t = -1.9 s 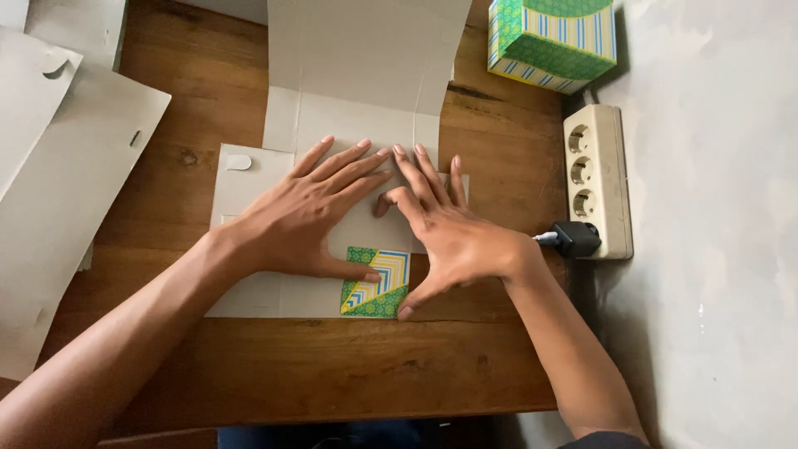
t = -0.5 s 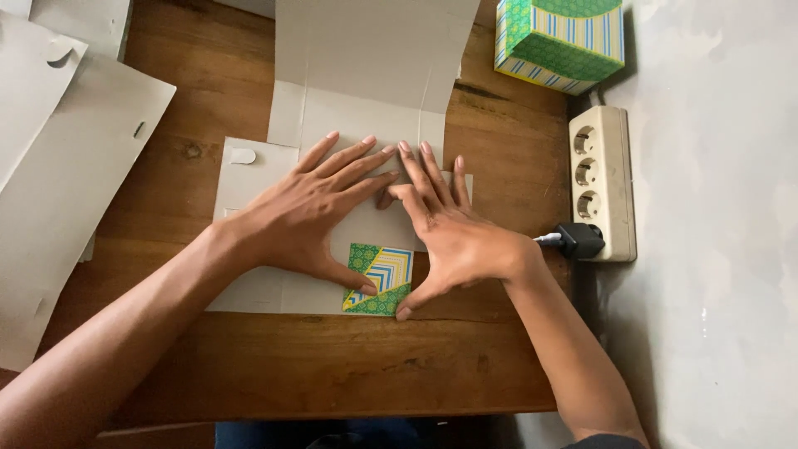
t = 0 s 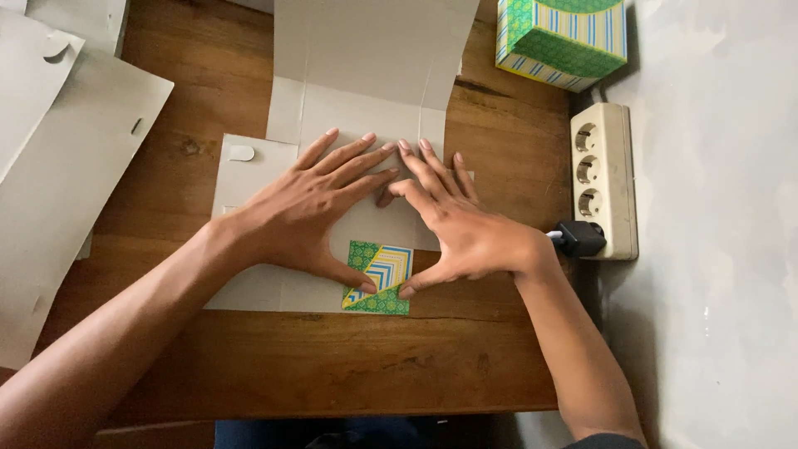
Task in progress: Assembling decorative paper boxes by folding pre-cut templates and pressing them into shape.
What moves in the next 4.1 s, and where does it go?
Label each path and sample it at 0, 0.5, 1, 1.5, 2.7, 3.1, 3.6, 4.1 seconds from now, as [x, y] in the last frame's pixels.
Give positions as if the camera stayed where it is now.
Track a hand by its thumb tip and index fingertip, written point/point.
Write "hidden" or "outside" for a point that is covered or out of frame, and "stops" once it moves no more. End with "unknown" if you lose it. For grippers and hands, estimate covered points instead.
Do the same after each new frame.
left hand: [371, 296]/[400, 168] [371, 294]/[400, 164] [373, 296]/[401, 168] [371, 295]/[399, 168] [254, 288]/[219, 216] [261, 296]/[175, 219] [286, 339]/[203, 284] [293, 326]/[169, 268]
right hand: [399, 301]/[388, 200] [399, 259]/[390, 208] [399, 294]/[389, 197] [403, 323]/[391, 193] [404, 260]/[385, 215] [410, 268]/[336, 221] stops

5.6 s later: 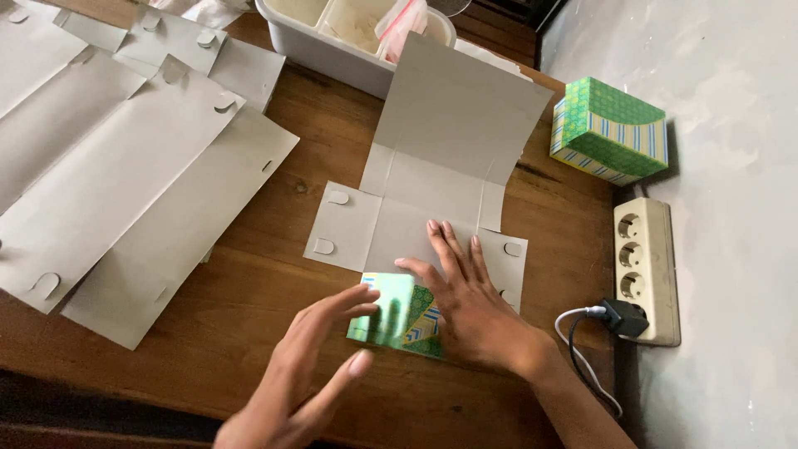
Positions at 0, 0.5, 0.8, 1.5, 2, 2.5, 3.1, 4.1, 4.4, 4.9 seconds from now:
left hand: [367, 359]/[371, 291] [365, 281]/[367, 233] [367, 280]/[380, 224] [359, 328]/[405, 211] [356, 337]/[407, 216] [374, 285]/[403, 217] [358, 341]/[410, 216] [374, 288]/[404, 219] [365, 318]/[408, 217] [349, 351]/[411, 220]
right hand: [454, 316]/[402, 265] [404, 289]/[400, 265] [395, 298]/[397, 259] stops

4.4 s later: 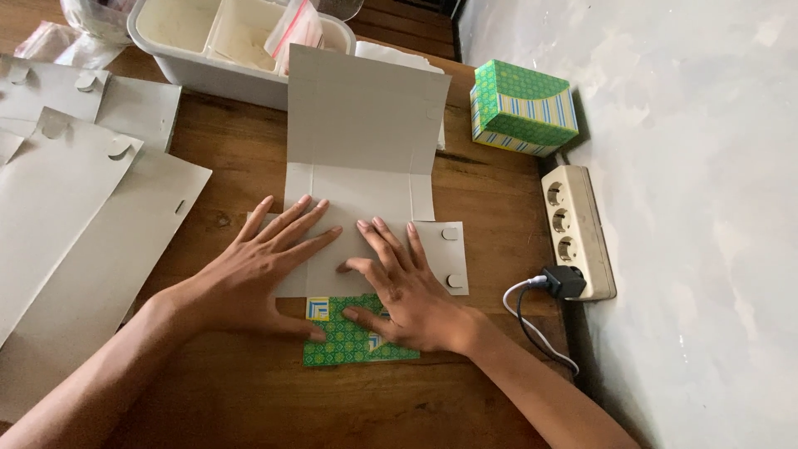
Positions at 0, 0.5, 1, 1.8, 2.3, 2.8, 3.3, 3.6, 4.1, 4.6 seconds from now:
left hand: [321, 337]/[342, 229] [310, 374]/[344, 232] [314, 365]/[343, 231] [327, 305]/[330, 234] [317, 368]/[335, 223] [325, 316]/[340, 226] [327, 310]/[334, 225] [322, 348]/[334, 224] [323, 333]/[339, 232] [311, 365]/[338, 299]
right hand: [345, 315]/[345, 270] [345, 315]/[344, 271] [345, 314]/[344, 271] [341, 314]/[348, 269] [345, 314]/[344, 272] [345, 316]/[348, 273] [345, 314]/[346, 271] [345, 314]/[345, 271] [357, 303]/[350, 268] [416, 345]/[390, 301]

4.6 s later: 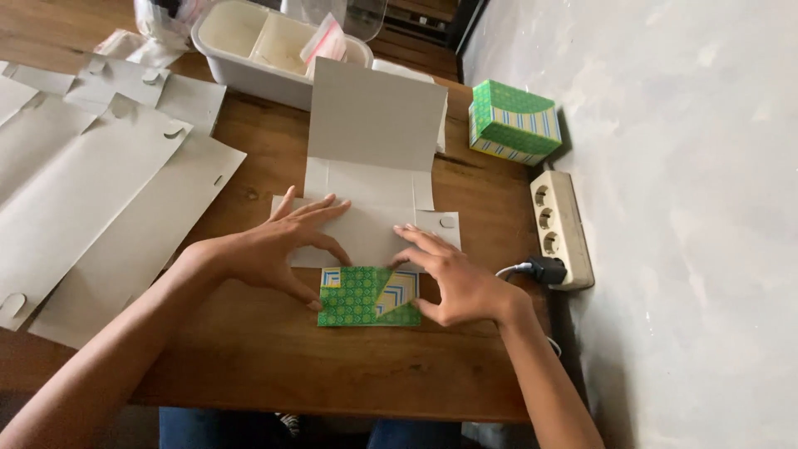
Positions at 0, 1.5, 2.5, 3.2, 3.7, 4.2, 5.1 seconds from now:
green patterned paper box template: [369, 222] [369, 316] [367, 273] [354, 299] [356, 295] stops
left hand: [323, 317]/[349, 267] [255, 264]/[265, 279] [304, 282]/[322, 313] [402, 283]/[399, 236] [383, 256]/[393, 227] [386, 254]/[395, 230] [393, 248]/[396, 223]
right hand: [415, 307]/[393, 270] [543, 296]/[525, 277] [467, 211]/[459, 226] [444, 215]/[445, 241] [412, 212]/[400, 207] [416, 210]/[408, 187] [406, 243]/[409, 187]

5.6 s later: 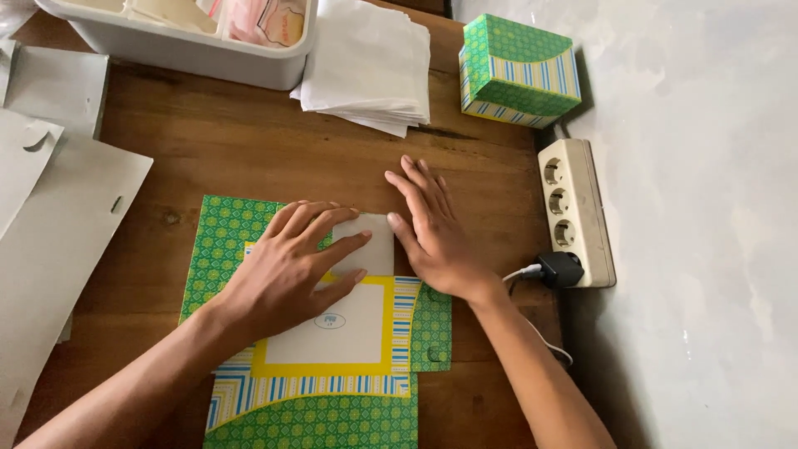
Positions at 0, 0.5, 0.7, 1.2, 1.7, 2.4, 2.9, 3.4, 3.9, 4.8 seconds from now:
right hand: [391, 218]/[387, 175] [384, 237]/[380, 181] [379, 264]/[379, 182] [380, 242]/[376, 186] [388, 209]/[384, 184] [394, 242]/[382, 193] [350, 321]/[388, 252] [352, 316]/[392, 239] [360, 277]/[395, 213] [351, 309]/[391, 239]

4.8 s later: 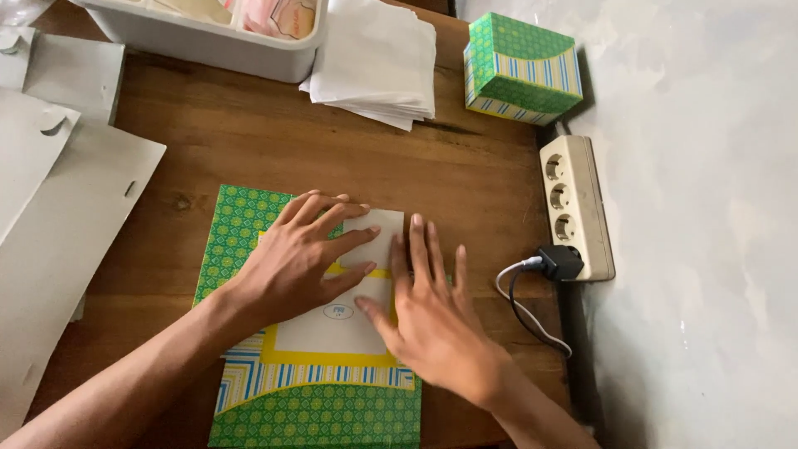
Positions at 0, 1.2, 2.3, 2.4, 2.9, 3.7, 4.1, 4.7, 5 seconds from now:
green patterned paper box template: [334, 328] [332, 331] [327, 332] [327, 333] [327, 333] [318, 331] [323, 334] stops
left hand: [371, 265]/[374, 233] [253, 274]/[243, 201] [253, 275]/[244, 195] [250, 271]/[244, 193] [252, 266]/[217, 208] [290, 199]/[292, 201] [313, 242]/[284, 229] [340, 316]/[285, 242] [334, 284]/[288, 210]
right hand: [356, 299]/[396, 231] [346, 293]/[365, 231] [339, 295]/[334, 239] [337, 296]/[333, 239] [340, 295]/[332, 242] [340, 295]/[336, 236] [339, 296]/[326, 244] [327, 303]/[326, 242] [328, 302]/[326, 243]

